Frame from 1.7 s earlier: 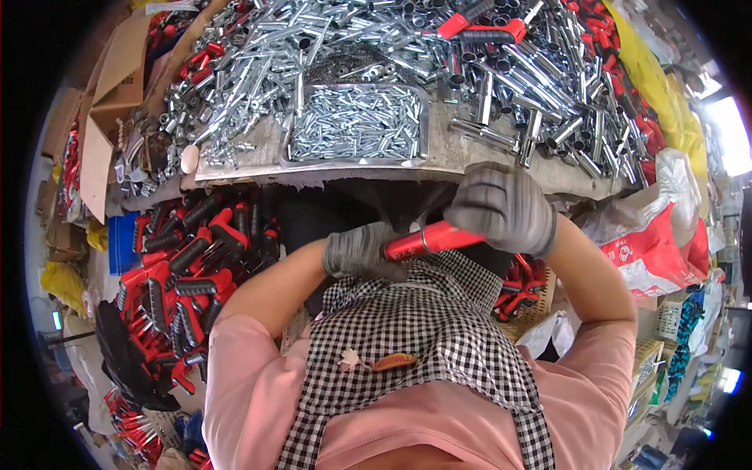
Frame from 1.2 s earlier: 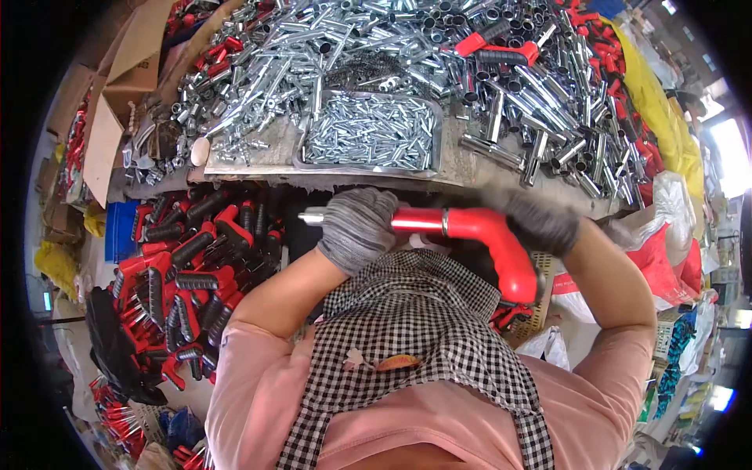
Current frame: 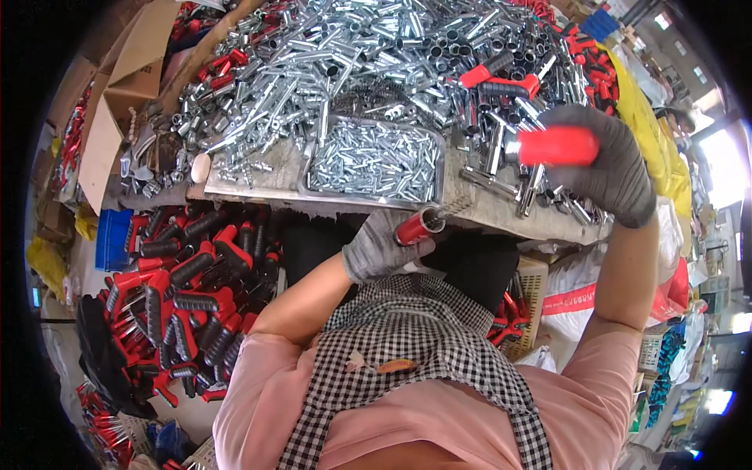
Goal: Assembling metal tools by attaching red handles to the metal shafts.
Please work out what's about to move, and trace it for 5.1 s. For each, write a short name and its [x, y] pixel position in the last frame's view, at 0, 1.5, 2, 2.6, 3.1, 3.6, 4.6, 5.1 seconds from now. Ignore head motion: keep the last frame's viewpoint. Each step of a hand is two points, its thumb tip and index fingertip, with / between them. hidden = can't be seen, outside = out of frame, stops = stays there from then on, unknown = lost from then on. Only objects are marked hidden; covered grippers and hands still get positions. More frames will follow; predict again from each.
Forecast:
red and black pistol-grip handle: [559, 147] [468, 152] stops
red and black pistol-grip handle: [484, 70] [478, 53] [495, 242] [484, 265] [475, 289] [468, 253] [472, 282] [458, 280]
metal shaft with red sleeve: [410, 230] [362, 236] [375, 254] [375, 268] [402, 304] [363, 232] [379, 263] [377, 270]
left hand: [429, 248]/[431, 222] [384, 253]/[378, 234] [385, 269]/[373, 248] [383, 276]/[377, 254] [401, 336]/[441, 296] [371, 240]/[363, 223] [391, 282]/[380, 270] [393, 283]/[389, 270]
right hand: [553, 179]/[545, 119] [480, 65]/[481, 51] [489, 263]/[473, 235] [475, 288]/[463, 252] [475, 313]/[452, 307] [487, 266]/[457, 229] [456, 295]/[445, 279] [460, 288]/[444, 275]

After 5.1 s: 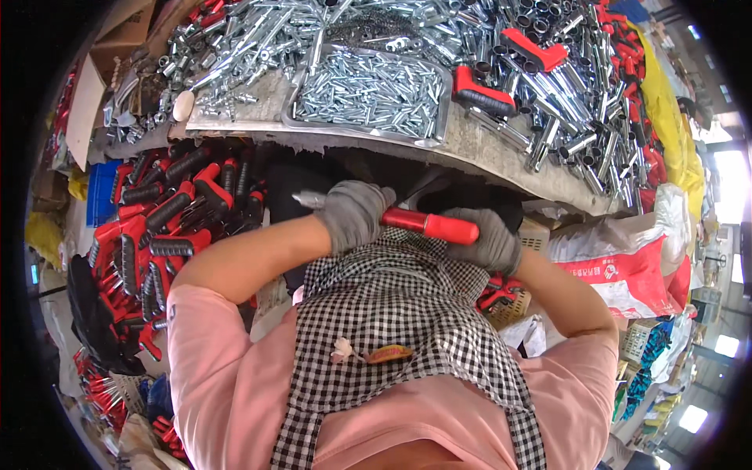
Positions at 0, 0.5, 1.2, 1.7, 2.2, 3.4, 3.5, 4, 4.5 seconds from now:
red and black pistol-grip handle: [456, 230] [459, 233] [438, 229] [439, 233] hidden [454, 243] [471, 266] [543, 309] [502, 281]
metal shaft with red sleeve: [367, 213] [392, 235] [408, 208] hidden hidden [399, 212] [388, 211] [485, 254] [496, 242]
left hand: [383, 228]/[380, 214] [384, 246]/[382, 228] [430, 229]/[429, 218] [428, 218]/[433, 210] [416, 208]/[412, 210] [367, 185]/[379, 195] [331, 151]/[345, 171] [515, 164]/[527, 136] [426, 147]/[427, 133]
right hand: [456, 240]/[441, 224] [450, 246]/[439, 218] [432, 221]/[430, 216] [434, 223]/[429, 219] [427, 132]/[428, 118] [446, 256]/[440, 225] [468, 252]/[445, 245] [556, 321]/[536, 290] [483, 274]/[492, 263]

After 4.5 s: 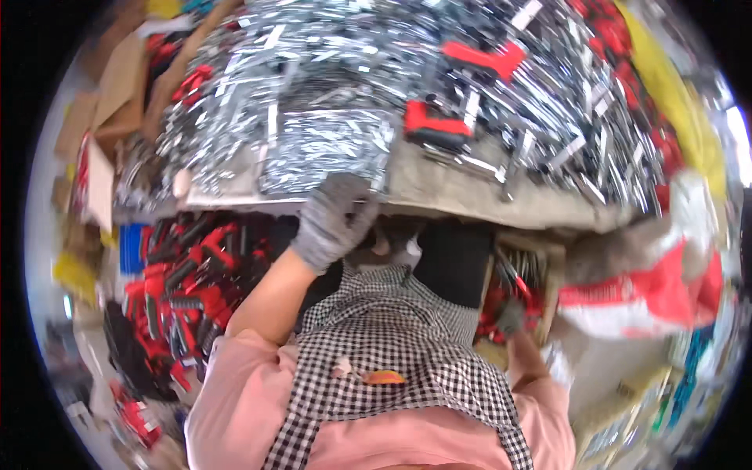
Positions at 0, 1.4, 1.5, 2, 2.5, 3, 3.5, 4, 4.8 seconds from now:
steel piston rod: hidden hidden hidden [416, 76] [439, 170] [386, 260] [380, 262] [372, 247] [436, 271]
narrow steel tube: hidden hidden hidden [264, 18] [278, 153] [380, 251] [374, 260] [338, 223] [420, 263]
left hand: [372, 204]/[368, 191] [294, 82]/[280, 77] [280, 47]/[268, 49] [275, 22]/[267, 14] [260, 154]/[271, 141] [389, 277]/[391, 254] [382, 279]/[382, 247] [326, 216]/[328, 212] [405, 273]/[409, 234]
right hand: [496, 303]/[505, 291] [418, 87]/[431, 87] [420, 93]/[433, 85] [419, 75]/[431, 69] [472, 177]/[459, 148] [388, 267]/[378, 209] [371, 269]/[369, 224] [377, 264]/[371, 220] [419, 281]/[416, 245]

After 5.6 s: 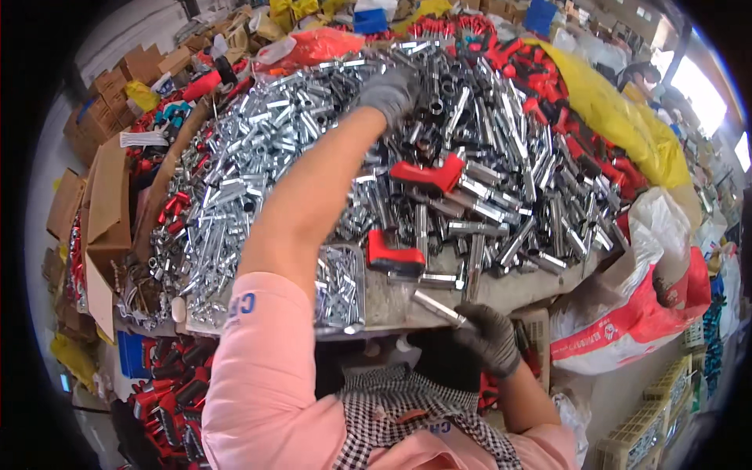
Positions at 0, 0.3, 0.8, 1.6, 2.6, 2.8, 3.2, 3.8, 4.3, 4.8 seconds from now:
steel piston rod: [461, 322] [462, 329] [392, 376] [420, 348] [449, 355] [425, 368] hidden hidden hidden hidden
narrow steel tube: [435, 307] [431, 316] [373, 373] [391, 338] [421, 342] [400, 362] hidden hidden hidden hidden
wide chrome outer tube: hidden hidden hidden hidden [356, 322] [362, 353] [390, 372] [442, 340] [407, 362] [378, 385]
left hand: [419, 93]/[409, 79] [356, 293]/[367, 265] [368, 382]/[368, 361] [370, 350]/[368, 313] [323, 311]/[327, 303] [339, 347]/[343, 337] [386, 347]/[388, 356] [398, 289]/[400, 280] [389, 360]/[393, 350] [357, 364]/[360, 364]
right hand: [455, 338]/[458, 311] [453, 339]/[460, 318] [375, 396]/[366, 343] [405, 363]/[406, 344] [434, 367]/[443, 346] [414, 380]/[420, 360] [392, 395]/[402, 341] [446, 362]/[454, 343] [412, 380]/[419, 356] [383, 396]/[383, 362]

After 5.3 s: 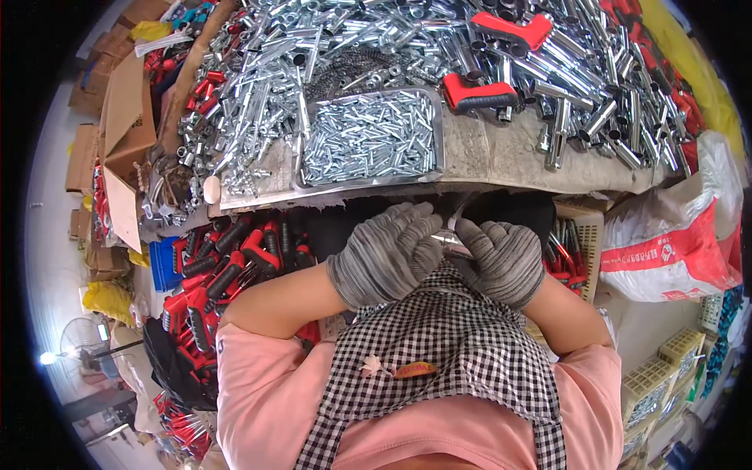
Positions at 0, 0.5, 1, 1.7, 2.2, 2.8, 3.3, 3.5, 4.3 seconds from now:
wide chrome outer tube: [450, 243] [432, 243] [416, 215] [393, 172] [400, 229] [389, 266] [376, 220] hidden hidden
red metal sleeve: hidden hidden hidden [237, 86] [361, 190] [381, 206] [387, 189] [414, 214] [399, 219]
left hand: [426, 251]/[431, 242] [429, 262]/[422, 229] [399, 224]/[406, 198] [236, 94]/[229, 88] [353, 204]/[367, 161] [368, 217]/[407, 207] [408, 222]/[402, 200] [422, 238]/[411, 213] [411, 237]/[395, 217]
right hand: [458, 258]/[462, 222] [459, 256]/[449, 223] [449, 241]/[438, 201] [418, 209]/[409, 190] [420, 251]/[390, 238] [435, 77]/[445, 69] [449, 95]/[453, 86] [432, 202]/[423, 188] [481, 111]/[465, 79]

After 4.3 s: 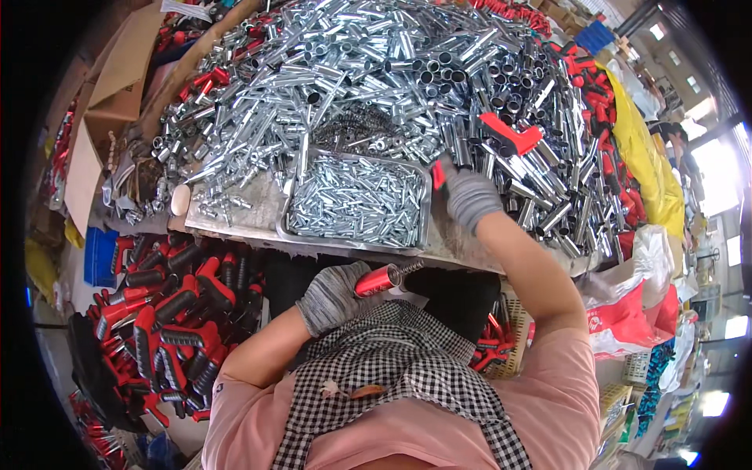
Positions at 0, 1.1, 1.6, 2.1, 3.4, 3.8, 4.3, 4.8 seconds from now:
red and black pistol-grip handle: [447, 179] [454, 330] [455, 306] [453, 317] [352, 351] [299, 330] [306, 343] [308, 351]
wide chrome outer tube: hidden hidden [348, 266] [372, 302] [315, 273] [328, 267] [344, 286] [341, 285]
red metal sleeve: [376, 281] [397, 336] [405, 285] [402, 305] [321, 343] hidden hidden hidden
left hand: [386, 300]/[371, 278] [378, 361]/[396, 337] [378, 287]/[388, 266] [379, 315]/[372, 296] [278, 294]/[350, 250] [325, 286]/[336, 268] [347, 302]/[356, 283] [339, 300]/[355, 279]
right hand: [458, 194]/[450, 162] [450, 348]/[429, 341] [443, 318]/[426, 299] [440, 320]/[430, 296] [350, 317]/[331, 322] [438, 154]/[442, 151] [448, 163]/[443, 157] [446, 152]/[439, 144]

